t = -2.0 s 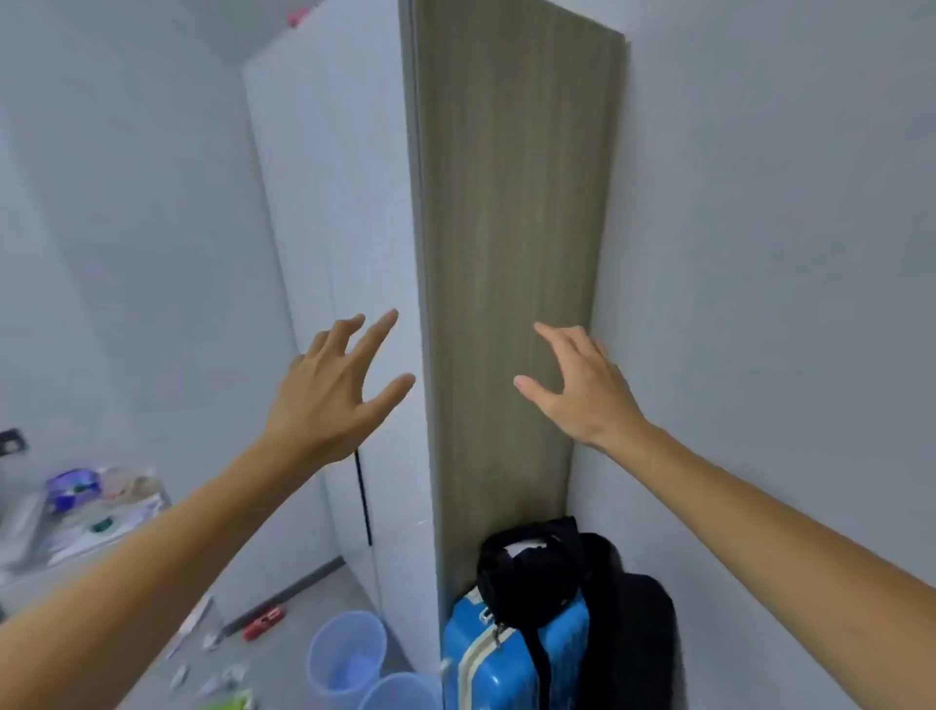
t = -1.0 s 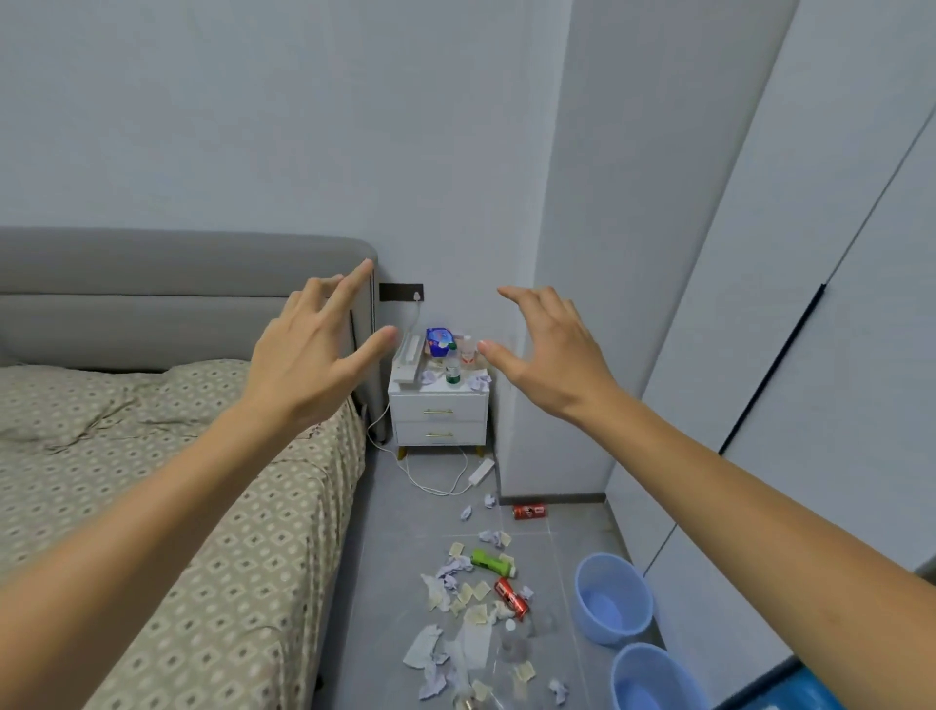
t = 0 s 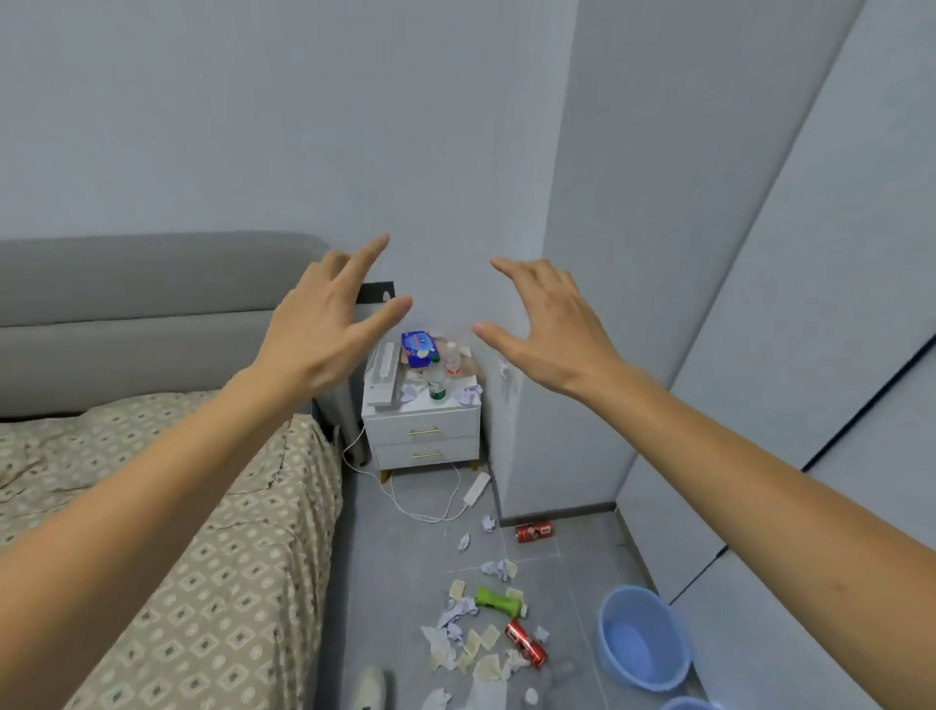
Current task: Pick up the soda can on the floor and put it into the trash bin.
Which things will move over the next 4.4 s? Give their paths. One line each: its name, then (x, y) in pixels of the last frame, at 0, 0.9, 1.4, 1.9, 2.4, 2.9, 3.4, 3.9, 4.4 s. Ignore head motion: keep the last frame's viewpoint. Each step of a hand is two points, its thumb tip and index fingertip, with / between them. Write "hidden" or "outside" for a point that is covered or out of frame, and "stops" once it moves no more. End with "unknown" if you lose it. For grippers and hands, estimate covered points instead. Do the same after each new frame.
red soda can: (526, 643) (526, 643) (526, 643) (526, 643) (526, 643) (526, 643) (526, 643) (521, 644) (541, 624)
left hand: (401, 291)/(383, 229) (517, 327)/(532, 288) (520, 360)/(541, 328) (479, 331)/(505, 311) (486, 383)/(514, 366) (537, 438)/(563, 430) (533, 550)/(544, 543) (536, 552)/(545, 537) (543, 548)/(543, 529)
right hand: (482, 320)/(500, 258) (560, 370)/(606, 348) (558, 421)/(608, 411) (502, 389)/(546, 389) (496, 466)/(534, 479) (526, 509)/(548, 517) (518, 609)/(534, 606) (504, 644)/(524, 636) (531, 621)/(544, 618)

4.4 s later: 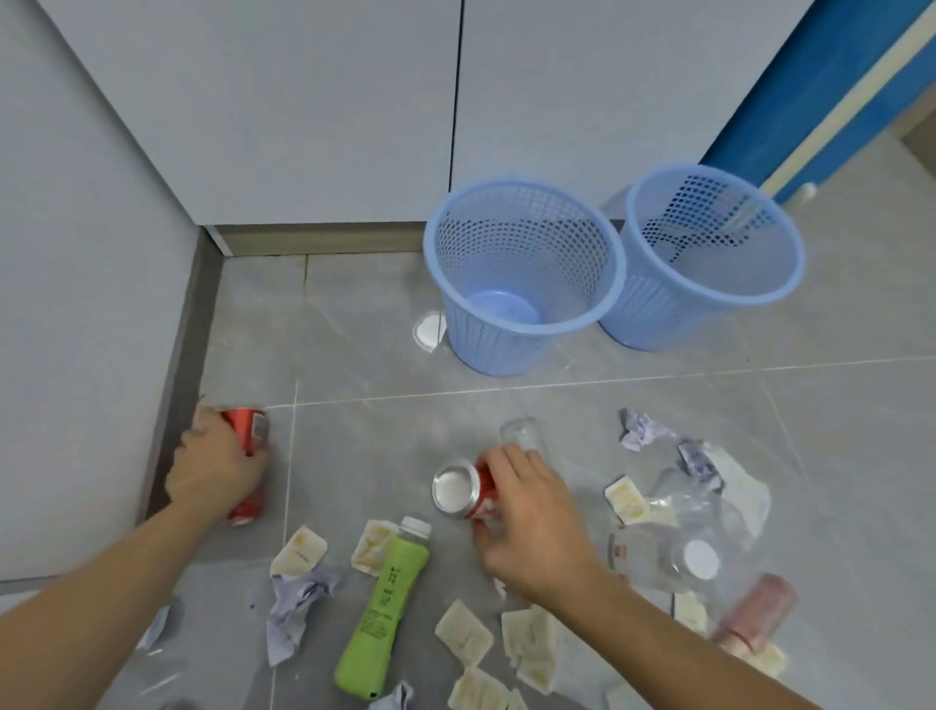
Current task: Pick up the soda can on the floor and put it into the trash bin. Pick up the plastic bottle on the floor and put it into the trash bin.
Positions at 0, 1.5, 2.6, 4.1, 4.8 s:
red soda can: (244, 461) (516, 317) stops
red soda can: (475, 490) (526, 313) stops
small clear plastic bottle: (524, 441) (524, 441) (551, 471) hidden (459, 280)
clear bottle with white cap and red label: (663, 558) (663, 558) (656, 517) (544, 289) (544, 289)
left hand: (263, 442)/(206, 431) (515, 291)/(501, 265) (543, 500)/(542, 447) (524, 311)/(512, 269) (384, 676)/(348, 596)
right hand: (477, 524)/(475, 479) (557, 302)/(568, 281) (640, 546)/(660, 475) (584, 312)/(588, 295) outside/(555, 680)

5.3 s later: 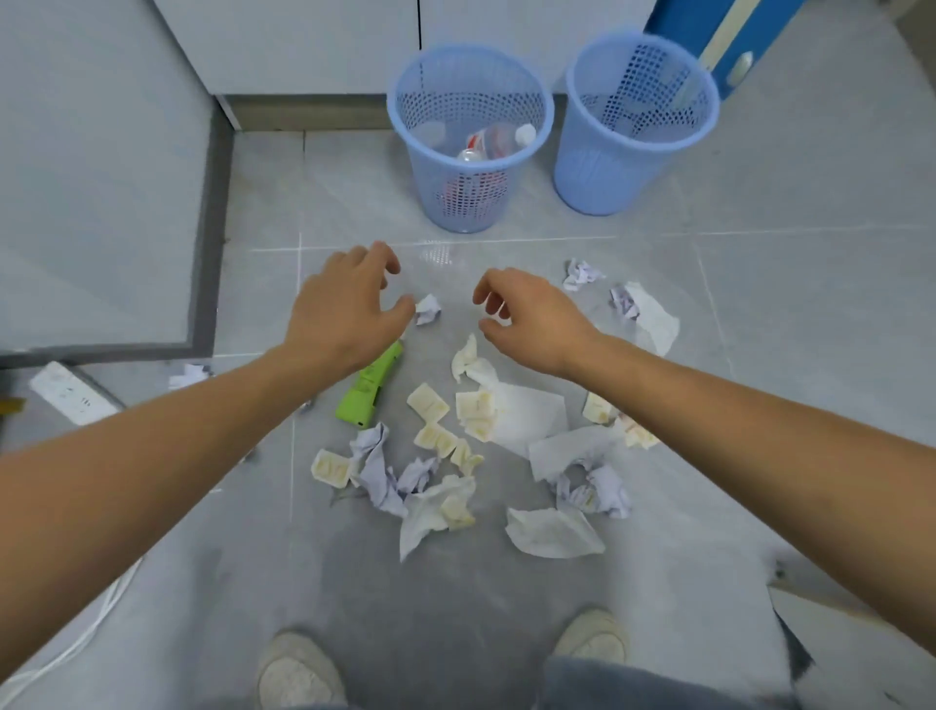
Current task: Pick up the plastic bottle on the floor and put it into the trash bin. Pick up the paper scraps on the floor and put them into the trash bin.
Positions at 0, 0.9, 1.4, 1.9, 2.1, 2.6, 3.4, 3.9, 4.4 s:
green plastic bottle: (370, 382) (385, 360) (390, 327) (464, 29) (444, 37) (443, 100) (455, 137) stops
pink plastic bottle: (638, 409) (640, 414) (630, 384) (590, 63) (533, 34) (488, 105) (459, 124) stops
left hand: (411, 293)/(394, 270) (410, 378)/(367, 359) (410, 343)/(388, 338) (520, 18)/outside (490, 32)/(445, 4) (472, 96)/(438, 68) (549, 67)/(503, 49) (498, 197)/(431, 202) (440, 357)/(387, 375)
right hand: (484, 321)/(481, 303) (677, 439)/(653, 409) (652, 397)/(644, 370) (600, 9)/outside outside (494, 84)/(500, 69) (658, 104)/(640, 83) (665, 195)/(640, 168) (579, 295)/(544, 275)

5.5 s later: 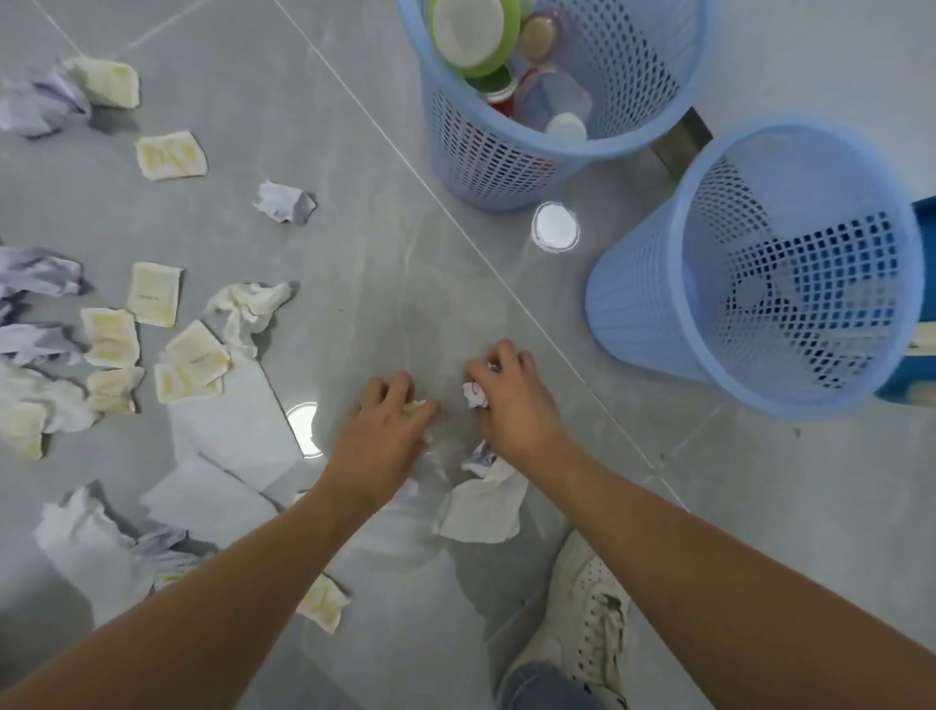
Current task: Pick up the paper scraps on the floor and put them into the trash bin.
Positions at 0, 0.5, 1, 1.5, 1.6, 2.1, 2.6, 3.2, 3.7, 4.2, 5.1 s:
yellow paper scrap with clear wrapper: (415, 410) (441, 353) (721, 216) (667, 254) (656, 257) (656, 257) (656, 257) (656, 257) hidden hidden hidden
crumpled paper ball: (477, 392) (576, 348) (840, 280) (728, 299) (718, 304) (718, 304) (718, 304) hidden hidden hidden hidden
small crumpled paper wad: (392, 491) (392, 491) (392, 491) (392, 491) (392, 491) (392, 491) (384, 497) (604, 387) (754, 294) hidden hidden
white tissue with crumpled paper: (484, 498) (484, 498) (484, 498) (484, 498) (484, 498) (484, 498) (493, 405) (752, 327) (802, 291) hidden hidden
bunch of white tissues and crumpled paper: (146, 545) (146, 545) (146, 545) (146, 545) (146, 545) (146, 545) (146, 545) (146, 545) (146, 545) (146, 545) (227, 545)
left hand: (416, 445)/(420, 418) (465, 347)/(496, 341) outside outside/(903, 177) (863, 252)/(832, 217) (352, 542)/(329, 475) (375, 544)/(401, 502) (651, 411)/(660, 342) (816, 348)/(813, 220) (205, 598)/(194, 516) (189, 584)/(209, 547)
right hand: (492, 412)/(476, 385) (615, 369)/(632, 328) outside (892, 298)/(924, 246) (905, 319)/(930, 275) (502, 534)/(523, 464) (494, 437)/(505, 375) (754, 347)/(785, 336) (823, 301)/(905, 270) (345, 607)/(378, 534) (311, 581)/(302, 567)

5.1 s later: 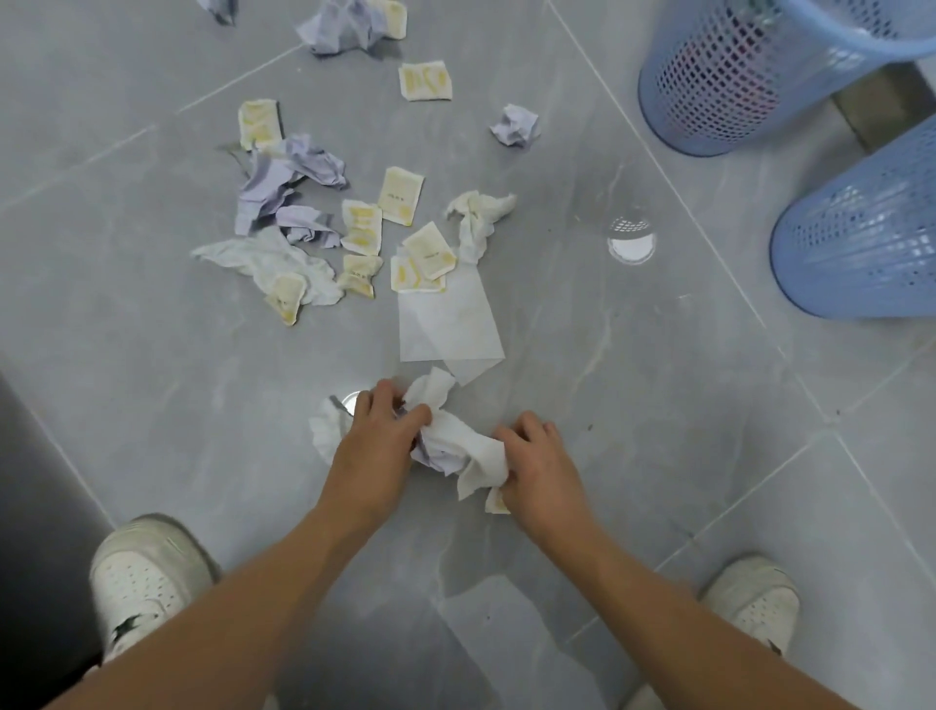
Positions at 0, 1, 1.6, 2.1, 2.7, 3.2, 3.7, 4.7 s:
bunch of white tissues and crumpled paper: (424, 433) outside outside outside hidden hidden hidden hidden
yellowish paper scrap: (499, 498) outside outside hidden hidden hidden hidden hidden
pair of yellowish paper scraps: (521, 452) (521, 452) (521, 452) (521, 452) (457, 449) (450, 441) (470, 419) outside
white tissue with yellow scrap: (273, 271) (273, 271) (273, 271) (273, 271) (273, 271) (273, 271) (310, 329) outside
left hand: (398, 458)/(421, 425) outside outside (832, 252)/(856, 231) (349, 410)/(321, 340) (323, 365)/(314, 324) (296, 328)/(312, 323) outside
right hand: (506, 473)/(500, 458) outside outside (935, 417)/outside (458, 459)/(482, 414) (463, 465)/(453, 447) (478, 431)/(479, 425) outside

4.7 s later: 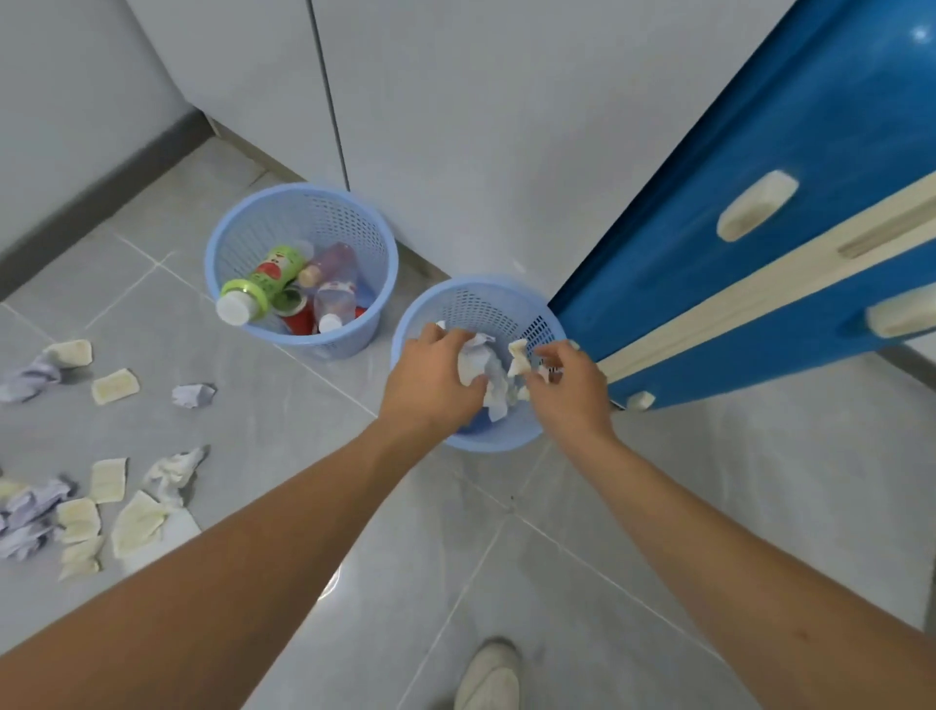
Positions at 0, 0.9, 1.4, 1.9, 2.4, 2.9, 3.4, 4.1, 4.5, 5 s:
bunch of lilac and yellow paper scraps: (38, 520) (38, 520) (33, 508) (35, 546) (40, 532) (294, 391) (450, 347) hidden hidden hidden
bunch of white tissues and yellow scraps: (155, 515) (155, 515) (161, 527) (174, 552) (195, 535) (418, 427) (507, 376) (470, 372) stops
left hand: (482, 376)/(473, 336) (5, 652)/outside (87, 548)/(56, 486) (29, 578)/(43, 542) (13, 550)/(15, 532) (266, 420)/(287, 374) (487, 386)/(488, 337) (47, 521)/(56, 498) outside outside
right hand: (532, 371)/(533, 354) (135, 642)/(155, 561) (142, 579)/(117, 492) (165, 552)/(145, 542) (172, 534)/(163, 522) (419, 411)/(422, 399) (516, 368)/(533, 341) (212, 464)/(201, 447) outside outside

